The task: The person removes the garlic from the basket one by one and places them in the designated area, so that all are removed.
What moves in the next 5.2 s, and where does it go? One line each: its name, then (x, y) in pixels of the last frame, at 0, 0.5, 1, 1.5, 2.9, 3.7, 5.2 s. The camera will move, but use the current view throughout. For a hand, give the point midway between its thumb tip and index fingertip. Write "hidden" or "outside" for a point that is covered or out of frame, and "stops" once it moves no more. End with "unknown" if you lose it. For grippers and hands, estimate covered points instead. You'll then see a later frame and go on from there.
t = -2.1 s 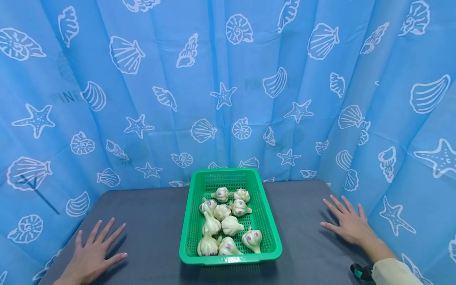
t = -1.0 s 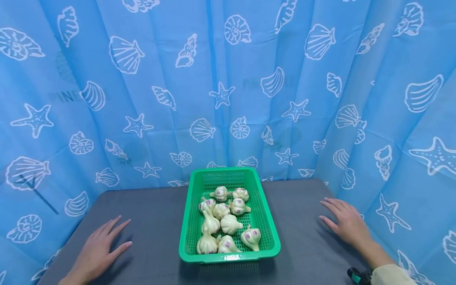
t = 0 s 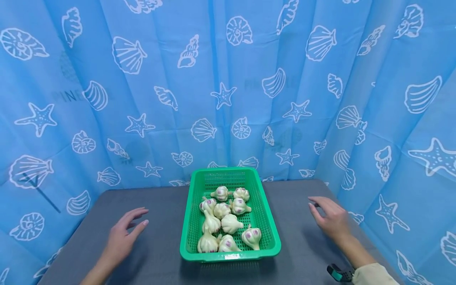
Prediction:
left hand: (152, 214) (164, 211) (179, 216) (187, 220) (193, 222) stops
right hand: (314, 202) (301, 195) (285, 188) (268, 184) (241, 185) (231, 200) (237, 206)

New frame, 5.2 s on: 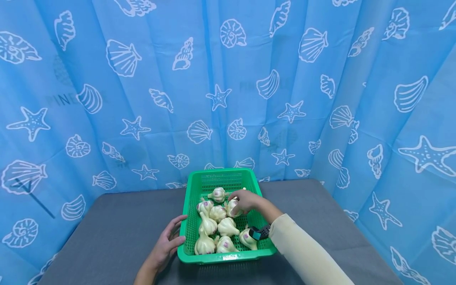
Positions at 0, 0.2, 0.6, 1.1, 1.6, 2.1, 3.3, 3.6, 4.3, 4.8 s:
white garlic bulb with purple marks: (234, 207) (234, 208) (233, 207) (236, 204) (244, 196) (249, 187) (265, 181) (268, 184) (272, 194) (276, 201)
right hand: (234, 207) (234, 207) (233, 206) (234, 202) (244, 194) (251, 186) (267, 179) (271, 182) (275, 193) (278, 199)

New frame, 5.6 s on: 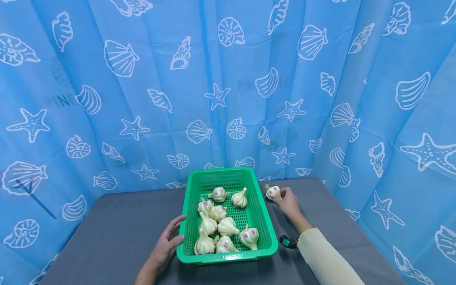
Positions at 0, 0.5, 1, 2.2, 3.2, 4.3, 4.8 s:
right hand: (282, 196) (278, 195) (276, 194) (274, 178) (259, 167) (243, 172) (237, 181)

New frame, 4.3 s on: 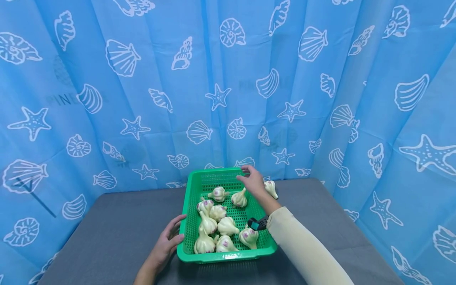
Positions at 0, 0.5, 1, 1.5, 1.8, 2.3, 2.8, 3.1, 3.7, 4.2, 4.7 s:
white garlic bulb with purple marks: (239, 199) (239, 199) (239, 199) (239, 202) (235, 207) (234, 207) (233, 204) (233, 203) (232, 200) (239, 197) (248, 189)
right hand: (243, 172) (237, 181) (234, 189) (234, 195) (233, 204) (232, 205) (232, 202) (232, 201) (232, 198) (238, 196) (249, 188)

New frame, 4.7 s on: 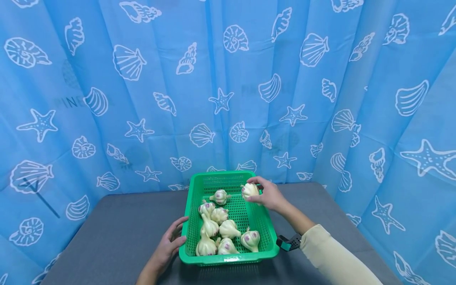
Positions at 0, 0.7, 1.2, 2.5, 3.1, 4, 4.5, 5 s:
white garlic bulb with purple marks: (250, 192) (268, 188) (275, 195) (287, 202) (288, 200) (289, 203) (289, 203) (287, 199)
right hand: (251, 191) (271, 186) (278, 193) (290, 201) (292, 198) (297, 201) (296, 205) (293, 204)

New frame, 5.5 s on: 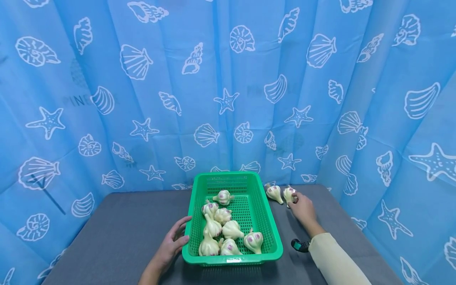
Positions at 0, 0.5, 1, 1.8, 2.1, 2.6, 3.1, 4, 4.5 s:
right hand: (296, 200) (294, 194) (284, 183) (271, 173) (267, 169) (256, 168) (243, 175) (224, 192) (225, 197)

